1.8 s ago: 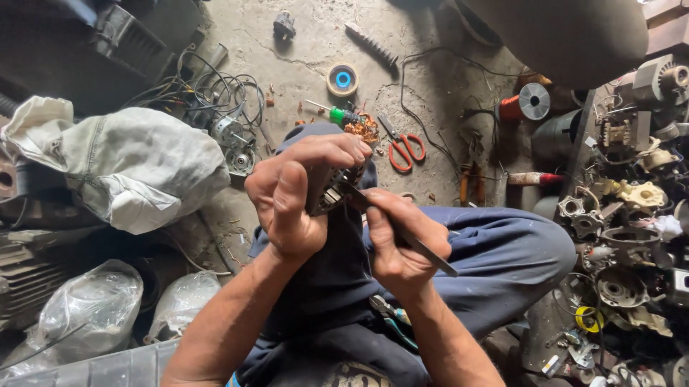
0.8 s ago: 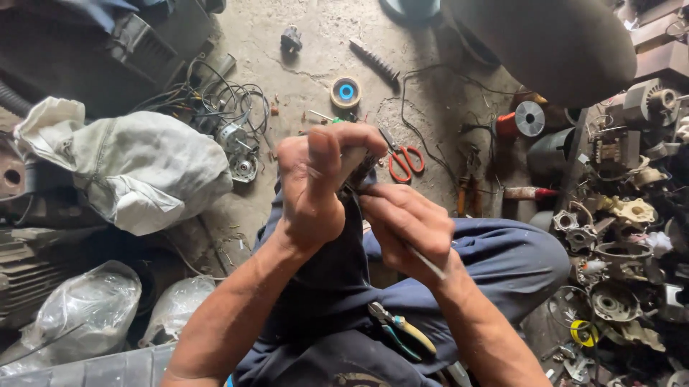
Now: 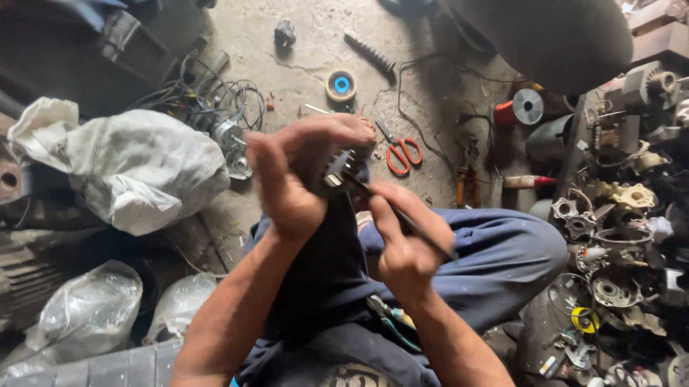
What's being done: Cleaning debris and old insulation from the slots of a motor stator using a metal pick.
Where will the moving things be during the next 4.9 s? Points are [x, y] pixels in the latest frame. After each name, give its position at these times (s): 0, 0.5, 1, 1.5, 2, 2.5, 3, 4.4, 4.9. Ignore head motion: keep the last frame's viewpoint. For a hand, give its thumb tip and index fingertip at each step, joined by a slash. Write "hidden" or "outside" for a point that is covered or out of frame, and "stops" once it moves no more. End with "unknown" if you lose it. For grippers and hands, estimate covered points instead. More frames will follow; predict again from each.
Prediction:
square metal motor stator: [334, 170] [358, 182] [356, 176] [353, 178] [338, 174] [337, 175] [330, 175] [328, 178] [334, 186]
flat metal pick: [399, 215] [475, 264] [436, 260] [429, 258] [444, 234] [430, 242] [426, 253] [387, 211] [446, 260]
left hand: [243, 146]/[354, 148] [211, 125]/[323, 166] [219, 155]/[330, 174] [231, 172]/[336, 178] [235, 129]/[307, 138] [219, 149]/[316, 154] [221, 139]/[304, 146] [274, 162]/[355, 156] [193, 157]/[300, 177]
right hand: [376, 205]/[370, 190] [447, 251]/[453, 233] [405, 238]/[412, 227] [398, 231]/[403, 219] [416, 219]/[422, 203] [397, 232]/[404, 217] [384, 233]/[388, 221] [364, 210]/[357, 191] [419, 251]/[426, 235]

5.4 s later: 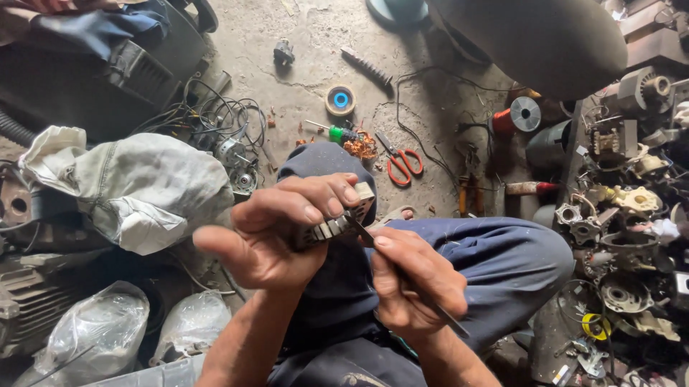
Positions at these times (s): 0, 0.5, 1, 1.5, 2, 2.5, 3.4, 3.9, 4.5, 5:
square metal motor stator: [338, 217] [341, 206] [333, 207] [331, 218] [329, 219] [327, 205] [332, 201] [343, 204] [328, 198] [328, 202]
flat metal pick: [409, 278] [397, 261] [382, 273] [421, 297] [415, 282] [373, 273] [400, 241] [396, 249] [449, 266] [394, 266]
left hand: [199, 246]/[313, 225] [234, 273]/[334, 224] [234, 222]/[331, 195] [179, 222]/[298, 220] [187, 244]/[306, 225] [231, 196]/[336, 189] [293, 183]/[365, 185] [332, 213]/[369, 195] [286, 151]/[366, 174] [272, 155]/[370, 170]
right hand: [374, 254]/[379, 241] [364, 238]/[363, 225] [365, 251]/[359, 233] [375, 278]/[385, 264] [373, 266]/[376, 252] [346, 236]/[341, 220] [363, 224]/[364, 212] [358, 226]/[356, 217] [409, 254]/[404, 232] [362, 237]/[356, 229]

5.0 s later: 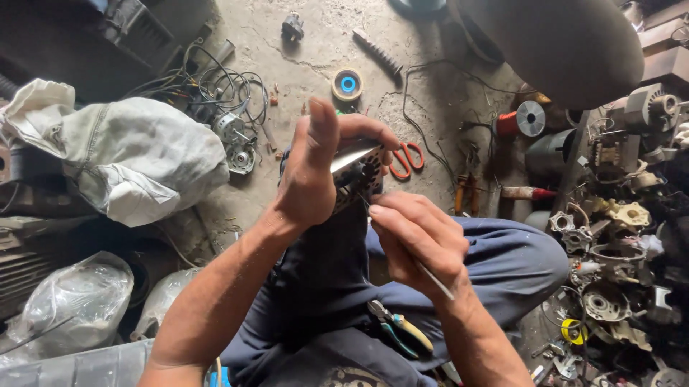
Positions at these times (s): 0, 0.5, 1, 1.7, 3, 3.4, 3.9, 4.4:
square metal motor stator: [355, 175] [350, 171] [353, 180] [360, 160] [417, 198] [402, 196] [393, 184] [391, 181]
flat metal pick: [408, 249] [433, 252] [407, 225] [405, 227] [522, 293] [468, 273] [475, 281] [435, 284]
left hand: [310, 116]/[398, 149] [300, 170]/[388, 156] [311, 213]/[392, 164] [314, 117]/[390, 140] [334, 138]/[429, 184] [339, 193]/[428, 199] [324, 125]/[412, 146] [322, 129]/[405, 147]
right hand: [376, 218]/[374, 209] [408, 230]/[414, 214] [378, 209]/[375, 191] [374, 206]/[371, 201] [533, 286]/[460, 244] [434, 251]/[437, 229] [446, 257]/[449, 242] [411, 243]/[416, 235]

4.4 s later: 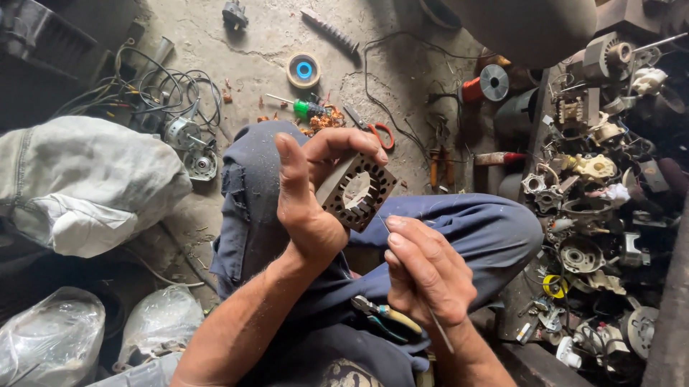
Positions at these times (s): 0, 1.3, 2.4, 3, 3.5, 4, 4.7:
square metal motor stator: [357, 191] [403, 190] [358, 190] [363, 191] [365, 199] [359, 201] [351, 199]
flat metal pick: [418, 286] [454, 214] [427, 241] [463, 266] [435, 278] [443, 255] [414, 259]
left hand: [272, 146]/[368, 152] [376, 166]/[421, 129] [329, 157]/[377, 164] [308, 128]/[373, 155] [304, 133]/[380, 167] [302, 166]/[386, 180] [310, 168]/[378, 177]
right hand: [388, 247]/[392, 238] [427, 209]/[414, 196] [396, 219]/[395, 208] [454, 264]/[455, 248] [404, 251]/[407, 242] [409, 237]/[412, 221] [391, 231]/[390, 220]

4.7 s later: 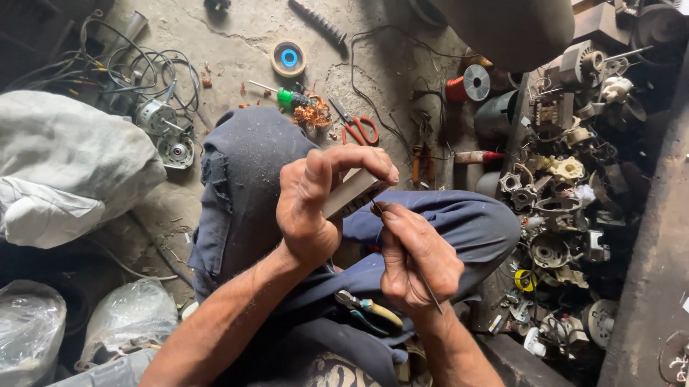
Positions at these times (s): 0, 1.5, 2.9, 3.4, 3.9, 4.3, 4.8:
square metal motor stator: [353, 193] [351, 199] [371, 190] [371, 197] [432, 206] [443, 209] [445, 211]
flat metal pick: [408, 256] [439, 266] [379, 240] [454, 243] [489, 231] [502, 236] [470, 228]
left hand: [313, 160]/[380, 172] [279, 129]/[372, 173] [345, 140]/[401, 180] [311, 125]/[381, 158] [419, 189]/[435, 182] [426, 238]/[446, 197] [456, 275]/[464, 166]
right hand: [385, 227]/[385, 216] [402, 250]/[404, 240] [389, 225]/[383, 210] [422, 240]/[437, 232] [459, 224]/[452, 207] [474, 228]/[462, 215] [463, 229]/[436, 223]

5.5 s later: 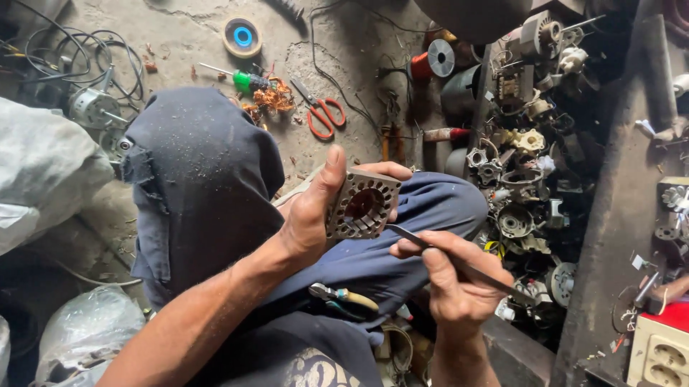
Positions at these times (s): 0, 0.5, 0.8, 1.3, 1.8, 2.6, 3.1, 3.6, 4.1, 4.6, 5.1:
square metal motor stator: [364, 204] [368, 208] [364, 215] [360, 213] [357, 220] [357, 212] [344, 205] [356, 200] [352, 199] [346, 201] [341, 199]
flat metal pick: [461, 264] [422, 280] [470, 268] [425, 287] [479, 286] [404, 298] [434, 293] [424, 271] [430, 257] [435, 269] [383, 290]
left hand: [330, 150]/[402, 173] [368, 152]/[393, 195] [353, 148]/[402, 208] [355, 155]/[389, 207] [352, 154]/[398, 223] [340, 169]/[388, 180] [305, 170]/[371, 150] [325, 178]/[377, 141] [329, 152]/[348, 155] [321, 149]/[377, 156] [340, 184]/[376, 165]
right hand: [429, 254]/[428, 236] [401, 247]/[386, 239] [446, 269]/[442, 243] [388, 269]/[386, 257] [432, 270]/[427, 254] [372, 267]/[373, 260] [407, 276]/[411, 263] [401, 261]/[403, 241] [422, 259]/[419, 233] [400, 261]/[405, 241] [358, 257]/[352, 245]

